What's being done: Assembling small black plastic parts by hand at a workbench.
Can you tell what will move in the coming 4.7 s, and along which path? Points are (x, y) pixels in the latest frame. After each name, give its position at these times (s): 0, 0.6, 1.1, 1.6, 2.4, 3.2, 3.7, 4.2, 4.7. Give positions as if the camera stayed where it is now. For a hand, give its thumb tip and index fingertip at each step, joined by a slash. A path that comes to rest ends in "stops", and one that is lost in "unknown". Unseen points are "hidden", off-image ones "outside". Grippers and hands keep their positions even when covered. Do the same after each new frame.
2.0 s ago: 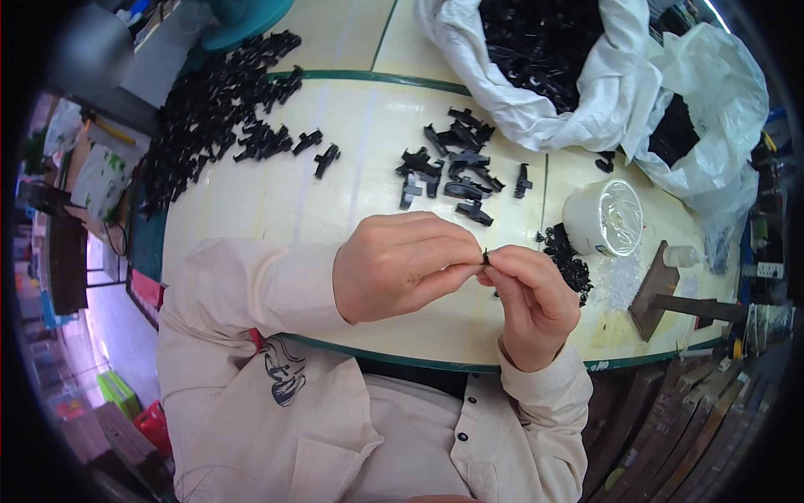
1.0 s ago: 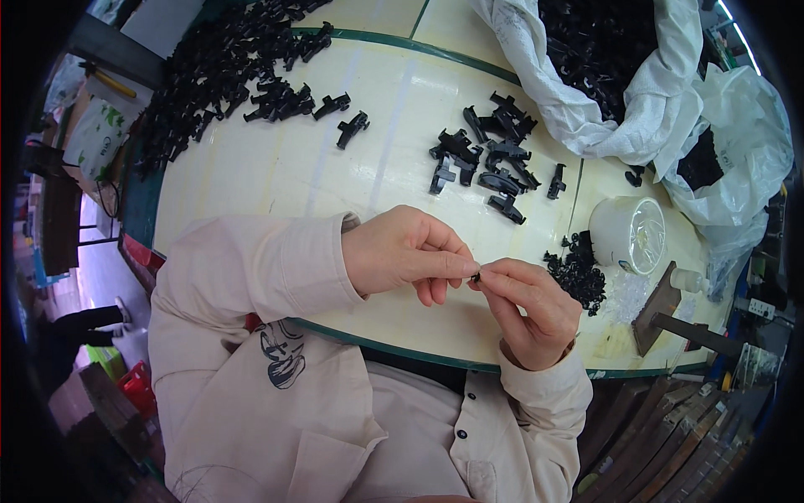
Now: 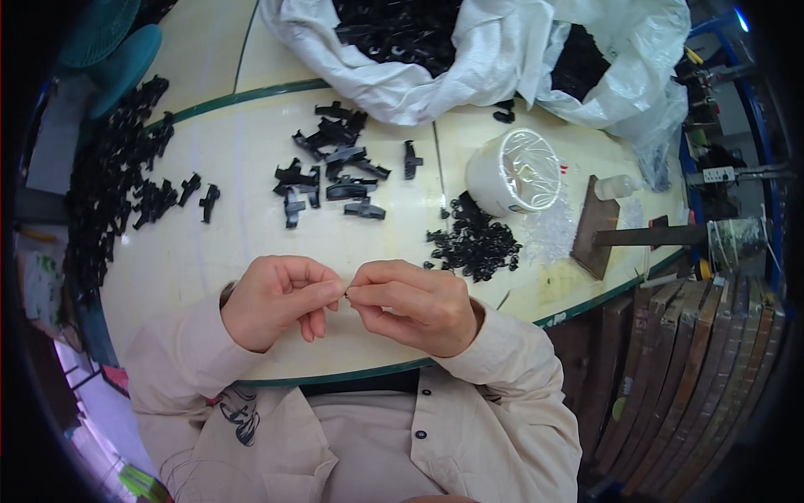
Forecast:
black plastic cross-shaped clip: (298, 179) (298, 179) (313, 228) (332, 281) (329, 265) (333, 286) (336, 290) stops
small black plastic insert: (345, 294) (542, 184) (485, 226) (375, 275) (379, 265) (355, 277) (347, 284) stops
left hand: (337, 288)/(341, 296) (276, 159)/(272, 133) (302, 177)/(294, 166) (314, 274)/(323, 278) (310, 261)/(320, 263) (321, 296)/(344, 255) (324, 295)/(354, 268) (325, 294)/(354, 273) (324, 293)/(350, 276)
right hand: (371, 301)/(361, 289) (549, 197)/(552, 189) (489, 238)/(494, 225) (389, 287)/(382, 274) (385, 281)/(384, 264) (371, 292)/(360, 274) (369, 296)/(353, 282) (370, 296)/(352, 282) (365, 299)/(347, 286)

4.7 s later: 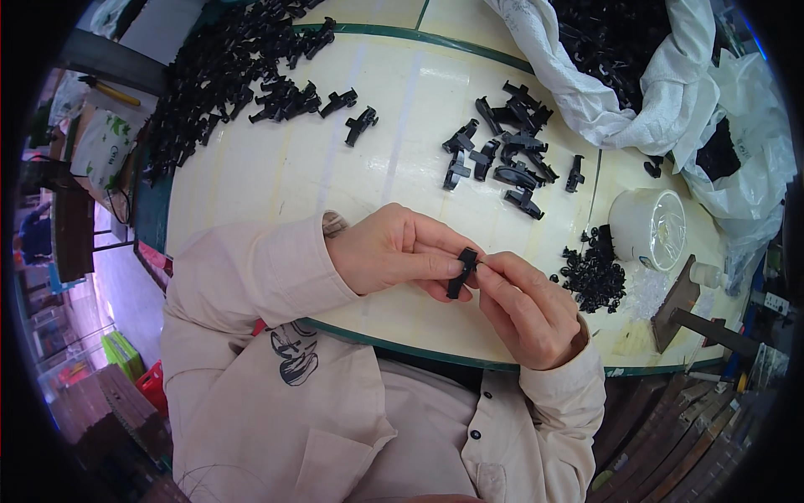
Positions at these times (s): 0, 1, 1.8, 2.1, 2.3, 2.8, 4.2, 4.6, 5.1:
black plastic cross-shaped clip: (462, 272) (412, 179) (371, 149) stops
black plastic cross-shaped clip: (456, 171) (456, 171) (456, 171) (456, 171) (456, 171) (456, 171) (489, 238) (476, 249) (485, 251)
small black plastic insert: (476, 265) (426, 174) hidden hidden hidden hidden hidden hidden hidden
small black plastic insert: hidden (532, 272) (492, 267) (490, 244) (487, 251) (481, 251) (646, 281) (531, 282) (509, 266)
left hand: (457, 267)/(482, 260) (407, 181)/(408, 176) (480, 275)/(491, 260) (473, 243)/(491, 242) (470, 243)/(488, 245) (468, 244)/(483, 251) (484, 243)/(492, 232) (478, 265)/(499, 252) (478, 248)/(498, 248)
right hand: (489, 288)/(488, 270) (543, 287)/(548, 271) (495, 286)/(497, 268) (492, 270)/(492, 249) (493, 274)/(491, 254) (490, 277)/(483, 258) (634, 292)/(651, 280) (534, 292)/(542, 283) (517, 281)/(528, 267)

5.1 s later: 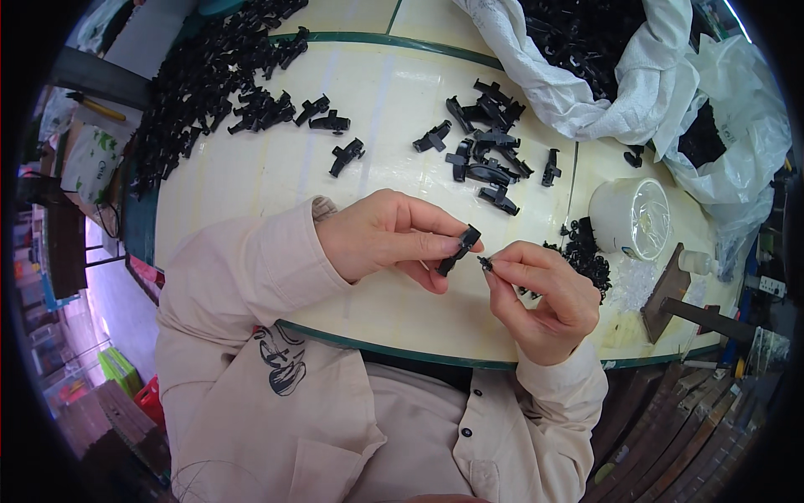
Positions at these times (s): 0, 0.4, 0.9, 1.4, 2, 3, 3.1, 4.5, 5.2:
black plastic cross-shaped clip: (460, 249) (460, 253) (460, 255) (457, 257) (417, 202) (369, 174) stops
black plastic cross-shaped clip: (432, 137) (432, 137) (432, 137) (432, 137) (432, 137) (432, 137) (432, 137) (420, 208) (450, 243)
small black plastic insert: (485, 263) (483, 258) (478, 256) (473, 254) (430, 197) hidden hidden hidden hidden
small black plastic insert: hidden hidden hidden hidden hidden (460, 265) (460, 266) (643, 235) (492, 266)
left hand: (452, 246)/(474, 246) (451, 250)/(474, 251) (454, 252)/(477, 255) (454, 253)/(471, 255) (410, 207)/(421, 196) (448, 265)/(453, 264) (449, 264)/(452, 267) (406, 200)/(421, 184) (438, 237)/(461, 242)
right hand: (495, 277)/(503, 263) (492, 273)/(497, 258) (487, 272)/(493, 256) (483, 275)/(486, 254) (534, 269)/(543, 249) (472, 266)/(475, 250) (473, 269)/(475, 253) (646, 247)/(653, 243) (491, 281)/(500, 266)

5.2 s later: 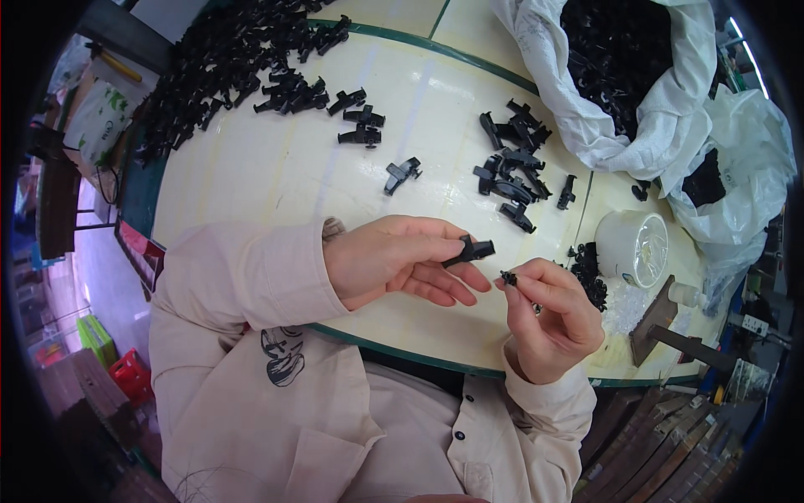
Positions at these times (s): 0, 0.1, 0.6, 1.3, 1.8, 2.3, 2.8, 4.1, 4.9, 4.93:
black plastic cross-shaped clip: (469, 251) (467, 261) (469, 281) (462, 273) (462, 274) (458, 272) (438, 242) (394, 156) stops
small black plastic insert: (509, 278) (499, 276) (500, 274) (481, 269) (479, 268) (472, 269) (451, 237) hidden hidden hidden
small black plastic insert: hidden hidden hidden hidden hidden hidden hidden (490, 275) (515, 284) (520, 285)
left hand: (461, 245)/(477, 252) (459, 252)/(481, 255) (462, 283)/(486, 277) (454, 274)/(479, 268) (454, 275)/(479, 269) (452, 274)/(476, 266) (430, 243)/(443, 230) (481, 270)/(484, 280) (513, 283)/(506, 283) (518, 282)/(510, 283)
right hand: (504, 292)/(519, 278) (496, 291)/(511, 276) (497, 292)/(509, 277) (488, 283)/(496, 271) (487, 284)/(493, 269) (480, 288)/(486, 270) (499, 292)/(503, 260) (496, 293)/(499, 279) (513, 301)/(528, 289) (517, 301)/(533, 291)

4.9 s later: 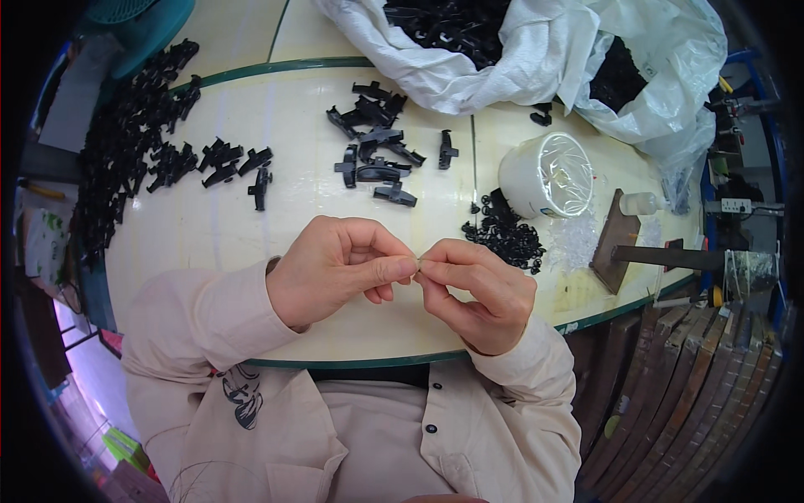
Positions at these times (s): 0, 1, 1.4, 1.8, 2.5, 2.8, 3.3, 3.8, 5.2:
black plastic cross-shaped clip: (394, 195) (367, 249) (352, 249) (361, 268) (361, 273) (359, 274) (361, 269) (280, 194) (280, 191)
small black plastic insert: (417, 265) (527, 248) (386, 266) (379, 261) (376, 266) (373, 266) (372, 263) (294, 186) hidden
small black plastic insert: hidden hidden hidden hidden hidden hidden hidden (465, 249) (374, 327)
left hand: (410, 264)/(410, 266) (351, 248)/(368, 251) (346, 250)/(372, 235) (351, 264)/(376, 251) (351, 269)/(380, 258) (352, 269)/(377, 258) (352, 267)/(374, 254) (272, 194)/(273, 181) (363, 329)/(368, 338)
right hand: (425, 282)/(429, 268) (524, 258)/(532, 245) (400, 277)/(393, 264) (392, 274)/(387, 258) (394, 275)/(384, 261) (387, 276)/(378, 262) (389, 274)/(376, 254) (482, 262)/(478, 245) (393, 325)/(383, 318)

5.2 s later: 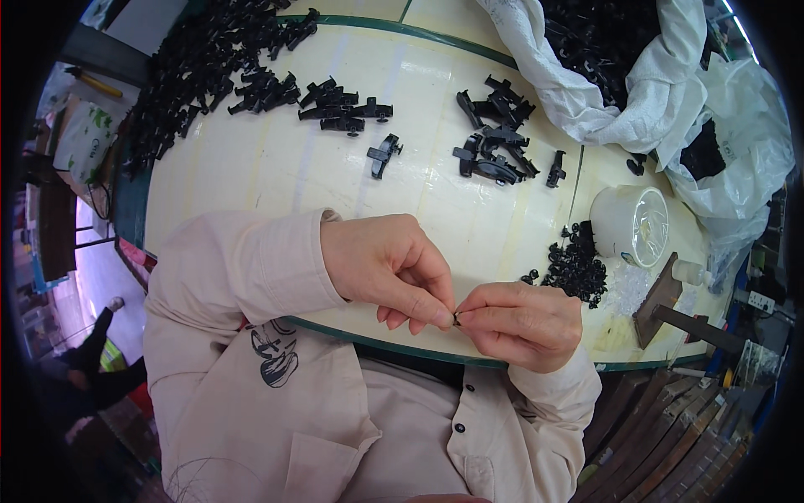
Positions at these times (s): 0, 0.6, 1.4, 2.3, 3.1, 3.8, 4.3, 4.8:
black plastic cross-shaped clip: (466, 156) (465, 199) (460, 268) (462, 268) (453, 262) (411, 187) (413, 193) (280, 148)
small black plastic insert: (455, 319) (646, 260) (648, 266) (482, 265) (467, 258) (425, 177) (428, 187) (293, 141)
left hand: (447, 320)/(443, 329) (450, 154)/(445, 126) (453, 261)/(469, 256) (455, 259)/(472, 260) (448, 257)/(458, 250) (407, 189)/(413, 180) (402, 191)/(405, 185) (275, 153)/(275, 148)
right hand: (469, 322)/(469, 313) (643, 270)/(655, 267) (635, 278)/(649, 266) (492, 278)/(495, 266) (481, 276)/(482, 263) (583, 250)/(595, 238) (565, 251)/(572, 247) (585, 257)/(582, 251)

